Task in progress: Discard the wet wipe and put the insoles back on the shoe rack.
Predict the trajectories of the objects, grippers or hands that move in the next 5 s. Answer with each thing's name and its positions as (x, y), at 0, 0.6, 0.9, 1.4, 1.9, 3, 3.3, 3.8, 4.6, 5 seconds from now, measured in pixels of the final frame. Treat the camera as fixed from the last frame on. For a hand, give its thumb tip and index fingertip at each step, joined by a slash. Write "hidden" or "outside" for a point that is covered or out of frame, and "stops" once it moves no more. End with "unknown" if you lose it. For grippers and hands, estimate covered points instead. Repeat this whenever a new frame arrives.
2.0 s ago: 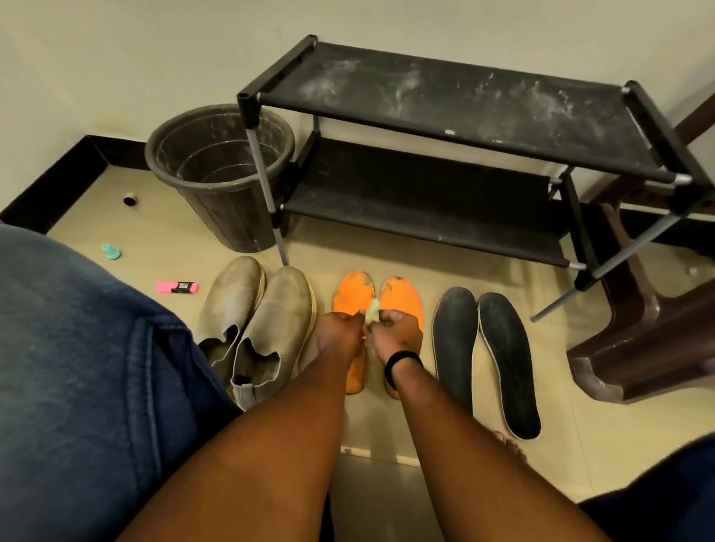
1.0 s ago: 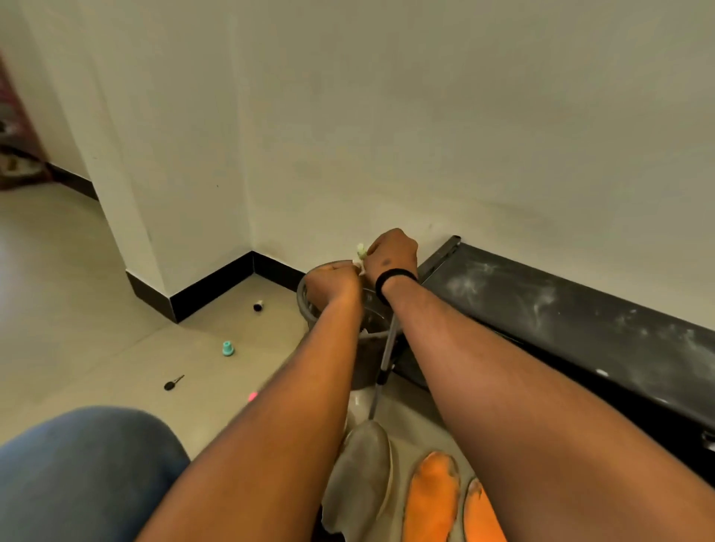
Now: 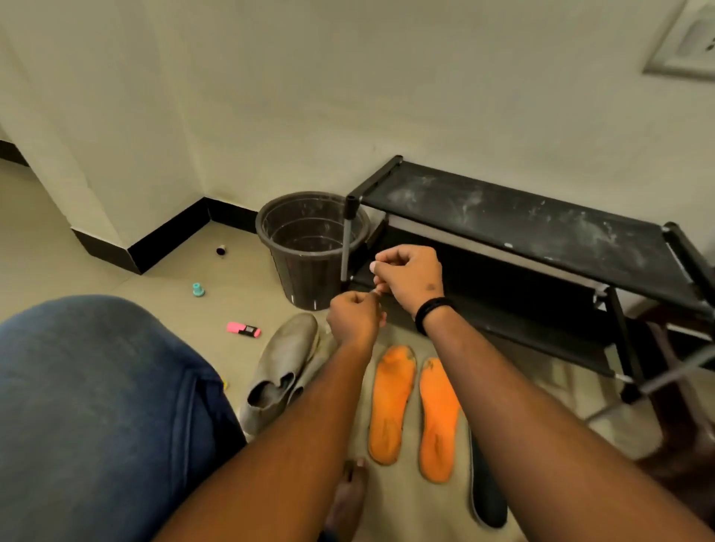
orange insole: (390, 403) (390, 403) (396, 388) (430, 395) (466, 310) (423, 193) stops
orange insole: (439, 419) (439, 419) (440, 410) (448, 384) (516, 304) (465, 203) stops
black insole: (486, 481) (486, 481) (486, 481) (486, 481) (486, 481) (486, 481) (486, 481) (486, 481) (531, 450) (513, 439)
left hand: (375, 295)/(382, 309) (397, 415)/(397, 405) (396, 428)/(382, 392) (422, 364)/(412, 371) (477, 292)/(464, 283) (399, 193)/(398, 193) (396, 192)/(395, 190) (452, 165)/(454, 156) (502, 409)/(502, 408) (511, 458)/(473, 422)
right hand: (376, 266)/(377, 265) (454, 422)/(465, 417) (441, 427)/(461, 417) (456, 375)/(458, 372) (509, 268)/(504, 270) (476, 215)/(478, 208) (478, 215)/(478, 211) (489, 201)/(491, 192) (563, 450)/(568, 450) (551, 473)/(576, 473)

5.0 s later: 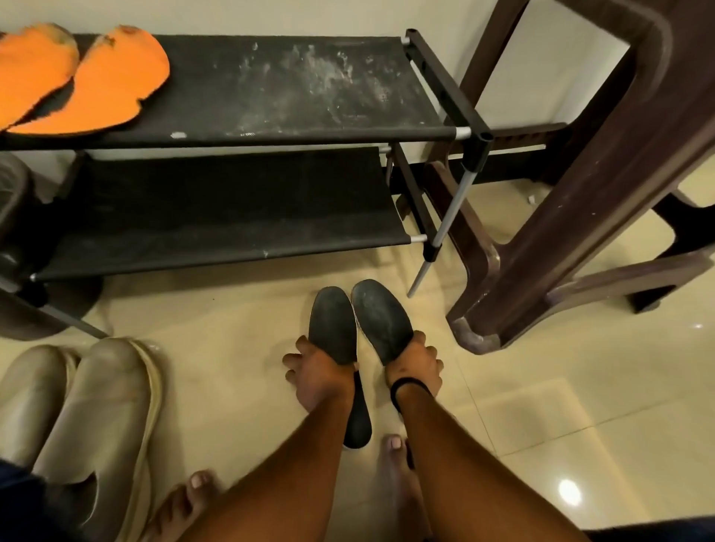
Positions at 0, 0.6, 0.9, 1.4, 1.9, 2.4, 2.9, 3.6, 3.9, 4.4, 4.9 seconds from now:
black insole: (341, 355) (342, 316) (322, 274) (236, 6) (239, 69) (255, 84) (251, 77) (245, 70) stops
black insole: (391, 341) (372, 306) (390, 268) outside (321, 67) (335, 86) (334, 83) (332, 74) stops
grey slip-on shoe: (28, 408) (28, 408) (28, 408) (28, 408) (28, 408) (28, 408) (28, 408) (28, 408) outside outside outside
grey slip-on shoe: (98, 441) (98, 441) (98, 441) (98, 441) (98, 441) (98, 441) (98, 441) (98, 441) (91, 454) (88, 449) (66, 465)
left hand: (356, 364)/(311, 351) (323, 310)/(312, 313) (286, 254)/(267, 265) outside (175, 34)/(170, 26) (214, 75)/(209, 72) (203, 59)/(186, 54) outside outside outside outside
right hand: (393, 355)/(413, 340) (387, 287)/(398, 278) (367, 237)/(398, 226) outside (354, 68)/(353, 62) (362, 92)/(361, 86) (334, 12)/(322, 4) outside outside outside/(39, 539) outside

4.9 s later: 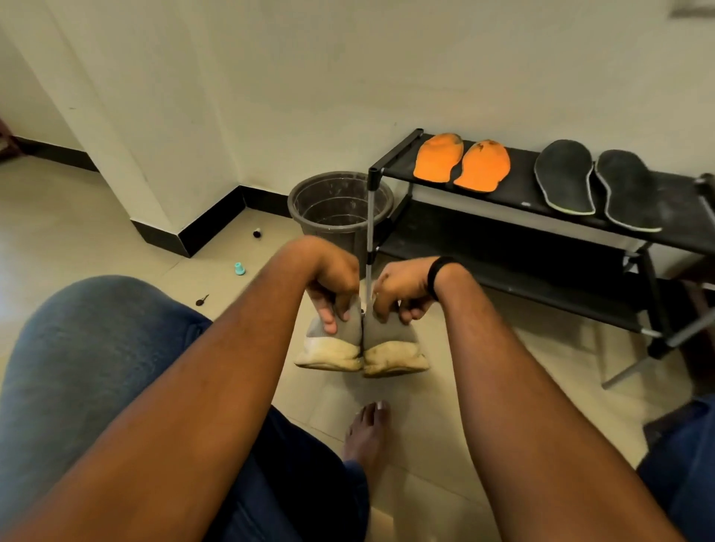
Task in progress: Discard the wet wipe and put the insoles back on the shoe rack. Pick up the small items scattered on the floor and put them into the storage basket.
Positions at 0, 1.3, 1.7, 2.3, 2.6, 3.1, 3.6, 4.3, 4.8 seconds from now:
grey slip-on shoe: (332, 335) (505, 239) (496, 240) (485, 239) stops
grey slip-on shoe: (393, 339) (570, 254) (556, 257) (541, 259) stops
pink highlighter: (283, 302) (283, 302) (283, 302) (283, 302) (283, 302) (283, 302) (276, 306) (359, 349) (396, 324)
small orange and yellow cap: (267, 348) (267, 348) (267, 348) (267, 348) (267, 348) (267, 348) (272, 350) (349, 366) (391, 335)
left hand: (342, 312)/(347, 311) (507, 263)/(509, 259) (502, 253)/(505, 248) (466, 249)/(471, 249) (402, 262)/(402, 262) (277, 342)/(256, 336) (271, 349)/(267, 347) (353, 368)/(350, 365) (396, 337)/(393, 330)
right hand: (386, 320)/(384, 313) (547, 269)/(541, 265) (542, 267)/(535, 269) (480, 239)/(483, 231) (412, 250)/(416, 242) (290, 307)/(297, 296) (290, 307)/(287, 306) (363, 355)/(369, 345) (407, 328)/(409, 325)

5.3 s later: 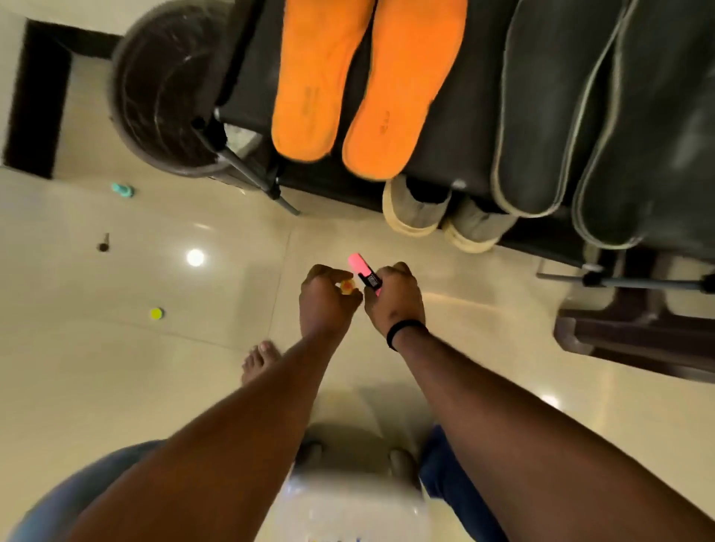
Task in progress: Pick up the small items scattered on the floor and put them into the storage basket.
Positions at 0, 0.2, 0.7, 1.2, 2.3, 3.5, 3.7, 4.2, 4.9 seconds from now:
pink highlighter: (365, 273) (440, 289) hidden hidden outside hidden hidden hidden hidden
small orange and yellow cap: (347, 287) (360, 337) hidden hidden outside hidden hidden hidden hidden
left hand: (355, 295)/(351, 278) (378, 350)/(375, 321) unknown
right hand: (369, 286)/(376, 283) (456, 306)/(458, 304) unknown

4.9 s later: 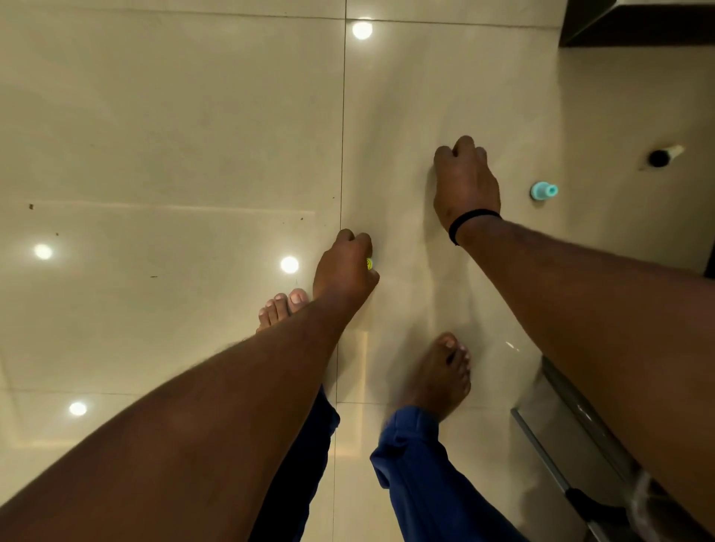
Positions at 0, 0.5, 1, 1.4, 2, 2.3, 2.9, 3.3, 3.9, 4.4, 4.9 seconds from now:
small yellow-green cap: (370, 264) (411, 259) hidden hidden hidden hidden outside outside hidden hidden hidden
left hand: (365, 272)/(366, 261) (413, 284)/(411, 253) unknown
right hand: (467, 183)/(453, 166) (510, 211)/(483, 201) unknown

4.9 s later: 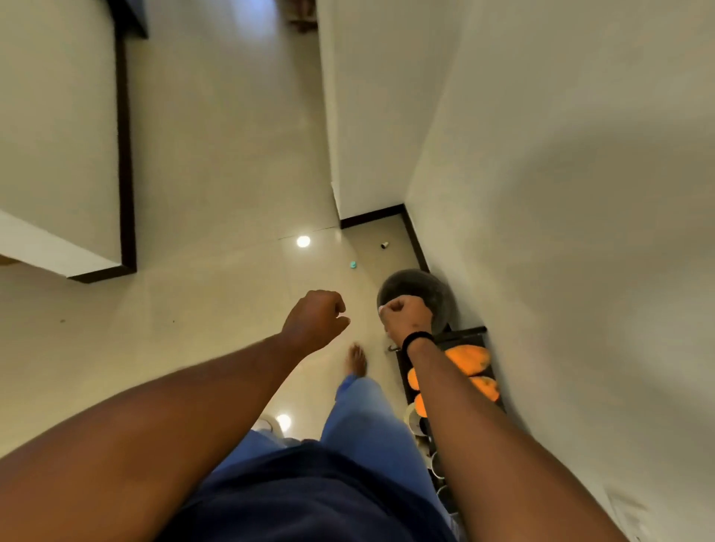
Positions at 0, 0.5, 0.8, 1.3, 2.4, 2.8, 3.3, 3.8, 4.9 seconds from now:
small teal plastic piece: (353, 265) (353, 265) (353, 265) (352, 266) (423, 215) (512, 410) outside outside outside
small white tube with black cap: (384, 245) (384, 245) (384, 245) (377, 251) (461, 252) outside outside outside hidden
left hand: (348, 320)/(341, 311) (344, 252)/(348, 249) (346, 264)/(348, 259) (348, 267)/(352, 265) (415, 224)/(424, 218) (502, 412)/(518, 413) outside outside outside
right hand: (384, 311)/(381, 319) (364, 241)/(365, 245) (374, 244)/(381, 245) (376, 251)/(378, 251) (447, 246)/(457, 244) outside outside outside outside

